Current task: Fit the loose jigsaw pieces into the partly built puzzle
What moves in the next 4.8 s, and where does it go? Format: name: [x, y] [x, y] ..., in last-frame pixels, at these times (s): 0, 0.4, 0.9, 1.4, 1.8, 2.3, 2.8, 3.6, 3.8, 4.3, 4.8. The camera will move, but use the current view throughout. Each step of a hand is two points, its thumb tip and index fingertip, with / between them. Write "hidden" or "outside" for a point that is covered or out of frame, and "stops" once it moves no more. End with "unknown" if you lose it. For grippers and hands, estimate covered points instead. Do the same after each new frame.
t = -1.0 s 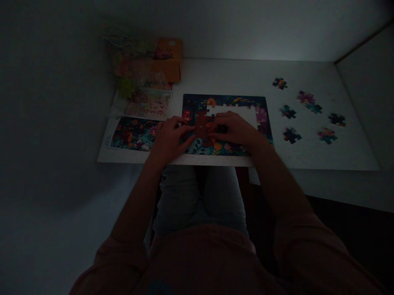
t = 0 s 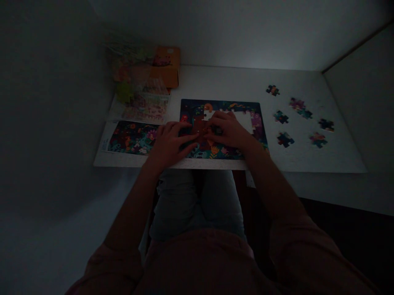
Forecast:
dark blue jigsaw piece: [284, 140] [284, 140] [284, 140] [284, 140] [287, 136] [291, 133] [298, 112] [276, 88] [272, 90] [260, 96] [239, 103]
left hand: [194, 144]/[199, 137] [196, 146]/[205, 137] [188, 139]/[189, 135] [181, 140]/[186, 130] [181, 138]/[184, 129] [185, 139]/[192, 120] [185, 135]/[182, 123] [190, 142]/[187, 129] [191, 141]/[188, 131] stops
right hand: [204, 136]/[203, 131] [204, 136]/[202, 136] [284, 113]/[279, 109] [276, 141]/[281, 134] [276, 139]/[284, 133] [281, 139]/[284, 129] [280, 121]/[293, 108] [260, 103]/[265, 81] [261, 102]/[266, 83] [252, 109]/[257, 92] [237, 118]/[237, 96]

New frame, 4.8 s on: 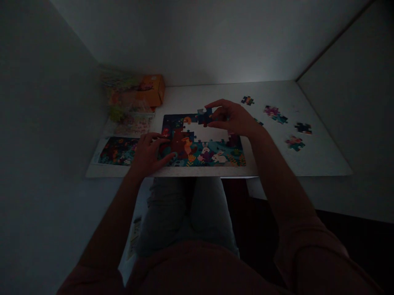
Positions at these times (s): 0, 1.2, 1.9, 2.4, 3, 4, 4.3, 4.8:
left hand: [171, 152]/[171, 143] [171, 151]/[171, 144] [168, 152]/[168, 154] [179, 167]/[183, 155] stops
right hand: [207, 129]/[207, 111] [210, 125]/[209, 108] [214, 123]/[213, 107] [216, 122]/[215, 113] [208, 121]/[211, 118] [206, 122]/[217, 118] [207, 123]/[211, 115] [208, 123]/[220, 118]

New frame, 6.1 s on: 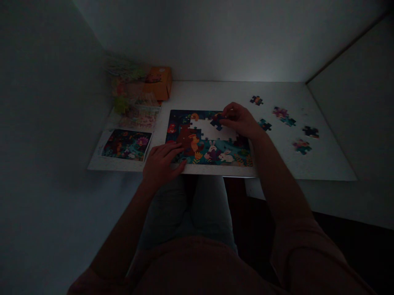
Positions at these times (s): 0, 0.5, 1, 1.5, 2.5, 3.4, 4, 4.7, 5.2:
dark blue jigsaw piece: [217, 121] [216, 120] [217, 120] [217, 120] [205, 109] [202, 110] [206, 108] [209, 114] [209, 120]
left hand: [183, 160]/[188, 150] [184, 159]/[187, 150] [183, 161]/[190, 149] [184, 154]/[185, 141] [192, 110]/[190, 101] [198, 120]/[197, 109] [196, 117]/[199, 106] [193, 115]/[192, 110] [195, 116]/[194, 113]
right hand: [215, 125]/[224, 116] [216, 125]/[227, 116] [215, 122]/[219, 112] [217, 121]/[220, 113] [206, 107]/[214, 106] [205, 108]/[211, 108] [207, 111]/[219, 107] [209, 117]/[220, 113] [209, 121]/[214, 117]

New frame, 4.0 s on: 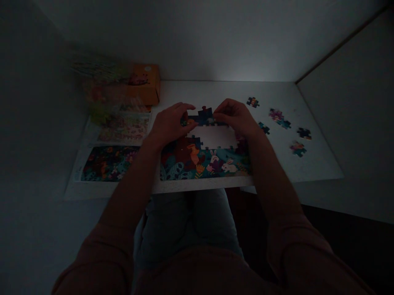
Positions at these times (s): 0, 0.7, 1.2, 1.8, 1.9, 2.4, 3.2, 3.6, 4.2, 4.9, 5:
dark blue jigsaw piece: [205, 116] [207, 121] [208, 127] [228, 114] [229, 120] [221, 132] [208, 136] [207, 140] [205, 144] stops
left hand: [193, 125]/[195, 112] [189, 122]/[188, 116] [191, 123]/[189, 119] [193, 123]/[189, 120] [193, 123]/[188, 119] [186, 121]/[185, 116] [190, 123]/[188, 118] [189, 123]/[187, 118] stops
right hand: [207, 119]/[219, 114] [208, 125]/[219, 120] [209, 129]/[212, 124] [229, 115]/[232, 106] [231, 120]/[233, 113] [222, 130]/[226, 125] [211, 139]/[211, 132] [210, 142]/[214, 137] [206, 145]/[211, 140] [204, 147]/[204, 144] [204, 147]/[203, 143]

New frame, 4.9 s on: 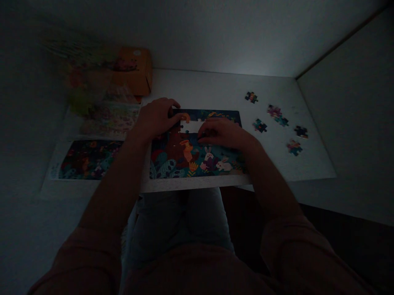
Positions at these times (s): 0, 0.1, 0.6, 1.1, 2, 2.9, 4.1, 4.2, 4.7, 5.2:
pink and teal jigsaw piece: [294, 147] [294, 147] [294, 147] [308, 148] [231, 105] [205, 117] [203, 113] stops
left hand: [182, 117]/[181, 110] [181, 117]/[181, 110] [186, 115]/[183, 110] [186, 114]/[183, 110] [182, 114]/[181, 110] [196, 127]/[197, 112] [196, 122]/[194, 108] [197, 122]/[195, 109] [197, 118]/[194, 104] [176, 110]/[175, 110]
right hand: [199, 143]/[199, 140] [199, 143]/[198, 139] [204, 153]/[191, 148] [285, 147]/[276, 140] [231, 103]/[236, 101] [207, 118]/[211, 111] [203, 125]/[206, 107] stops

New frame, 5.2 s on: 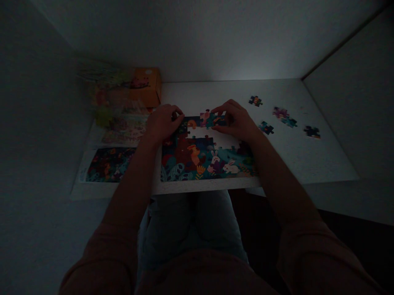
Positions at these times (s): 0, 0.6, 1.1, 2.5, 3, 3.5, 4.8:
pink and teal jigsaw piece: [207, 119] [211, 115] [222, 105] [223, 105] [226, 120] [232, 140] [232, 131]
left hand: [182, 118]/[181, 118] [184, 119]/[179, 119] [186, 118]/[179, 119] [183, 118]/[180, 119] [183, 118]/[180, 119] [186, 118]/[182, 118] [195, 126]/[195, 126]
right hand: [211, 130]/[211, 115] [212, 128]/[216, 112] [218, 117]/[224, 98] [224, 115]/[224, 100] [230, 120]/[234, 116] [234, 136]/[233, 135] [234, 130]/[233, 125]

